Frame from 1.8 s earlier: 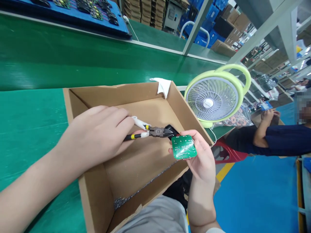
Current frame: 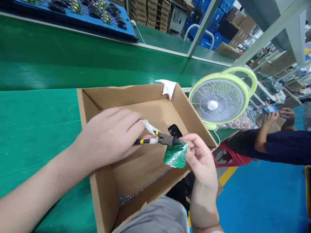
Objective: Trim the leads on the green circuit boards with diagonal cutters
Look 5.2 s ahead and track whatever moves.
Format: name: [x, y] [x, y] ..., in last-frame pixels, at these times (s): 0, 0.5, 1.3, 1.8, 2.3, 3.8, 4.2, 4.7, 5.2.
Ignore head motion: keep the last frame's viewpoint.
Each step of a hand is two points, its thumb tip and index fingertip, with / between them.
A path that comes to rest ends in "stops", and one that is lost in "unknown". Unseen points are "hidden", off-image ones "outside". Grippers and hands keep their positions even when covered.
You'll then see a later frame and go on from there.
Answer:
diagonal cutters with taped black and yellow handles: [160, 138] [160, 141] [160, 143] [159, 142] [161, 141] [162, 142] [159, 145] [158, 145] [160, 139]
green circuit board with wired black plug: [175, 155] [169, 156] [167, 153] [167, 154] [167, 154] [165, 156] [164, 157] [163, 159] [170, 158]
left hand: [149, 132]/[138, 132] [150, 133]/[139, 133] [146, 133]/[132, 138] [142, 132]/[134, 140] [148, 133]/[136, 135] [148, 131]/[138, 134] [144, 129]/[132, 139] [141, 128]/[132, 141] [147, 131]/[138, 134]
right hand: [185, 151]/[179, 141] [173, 157]/[175, 144] [170, 157]/[172, 143] [170, 157]/[173, 141] [171, 158]/[175, 141] [169, 160]/[173, 142] [167, 162]/[173, 143] [168, 162]/[172, 144] [178, 159]/[178, 141]

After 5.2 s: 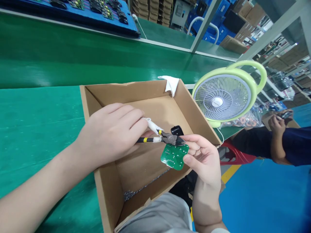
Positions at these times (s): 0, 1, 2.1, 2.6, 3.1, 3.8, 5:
diagonal cutters with taped black and yellow handles: [163, 137] [161, 133] [123, 102] hidden hidden hidden [149, 133]
green circuit board with wired black plug: [174, 155] [181, 153] [169, 172] hidden hidden hidden hidden
green circuit board with wired black plug: hidden hidden outside outside outside outside [183, 139]
left hand: [150, 128]/[141, 131] [147, 127]/[141, 130] [127, 119]/[113, 130] unknown
right hand: [181, 156]/[181, 139] [192, 142]/[185, 139] [188, 145]/[183, 134] unknown

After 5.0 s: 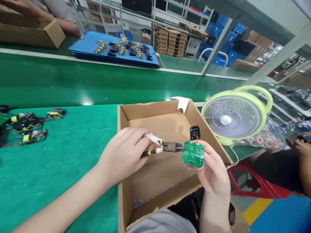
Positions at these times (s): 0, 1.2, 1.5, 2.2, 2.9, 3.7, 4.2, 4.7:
diagonal cutters with taped black and yellow handles: [163, 146] [166, 154] [166, 156] [166, 156] [167, 156] [165, 159] [168, 156] [167, 155]
green circuit board with wired black plug: [193, 155] [193, 158] [194, 159] [194, 160] [194, 160] [192, 162] [195, 159] [195, 158]
left hand: [147, 143]/[147, 147] [149, 143]/[145, 150] [152, 146]/[143, 154] [150, 144]/[144, 152] [151, 144]/[145, 150] [150, 145]/[142, 159] [156, 160]/[148, 154] [151, 158]/[152, 157]

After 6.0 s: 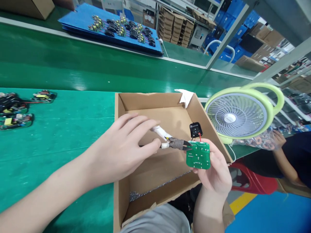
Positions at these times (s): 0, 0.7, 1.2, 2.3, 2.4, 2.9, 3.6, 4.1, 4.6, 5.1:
diagonal cutters with taped black and yellow handles: [170, 142] [169, 156] [167, 150] [164, 151] [164, 151] [163, 154] [164, 145] stops
green circuit board with wired black plug: [198, 155] [197, 156] [197, 156] [194, 157] [194, 158] [193, 159] [191, 155] stops
left hand: [144, 144]/[154, 144] [149, 143]/[146, 149] [147, 139]/[141, 148] [145, 138]/[139, 143] [146, 138]/[138, 144] [145, 139]/[136, 148] [148, 137]/[139, 143] stops
right hand: [209, 151]/[197, 141] [209, 151]/[197, 142] [208, 151]/[197, 142] [206, 153]/[195, 143] [205, 154]/[196, 143] [204, 154]/[193, 144] [203, 151]/[194, 141] stops

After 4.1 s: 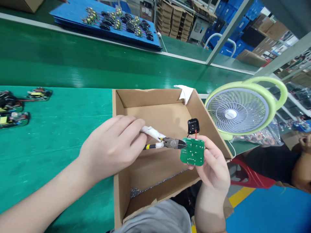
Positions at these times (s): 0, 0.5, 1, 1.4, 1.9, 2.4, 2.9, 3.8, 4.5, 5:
diagonal cutters with taped black and yellow handles: [164, 142] [164, 143] [164, 143] [163, 144] [161, 136] [162, 142] [162, 151] [164, 148] [166, 149] [167, 151]
green circuit board with wired black plug: [192, 151] [192, 152] [193, 152] [192, 153] [194, 151] [196, 155] [198, 160] [192, 153] [195, 155] [196, 156]
left hand: [147, 132]/[139, 140] [148, 132]/[139, 139] [146, 131]/[139, 139] [144, 132]/[138, 142] [144, 130]/[138, 138] [148, 135]/[141, 137] [148, 138]/[141, 141] [149, 139]/[141, 146] [150, 140]/[144, 144] [148, 142]/[144, 146]
right hand: [203, 148]/[194, 138] [203, 149]/[193, 138] [203, 148]/[193, 138] [203, 148]/[192, 139] [205, 147]/[195, 138] [207, 147]/[194, 141] [203, 146]/[188, 149] [203, 148]/[191, 142] [207, 153]/[200, 143] [207, 154]/[200, 144]

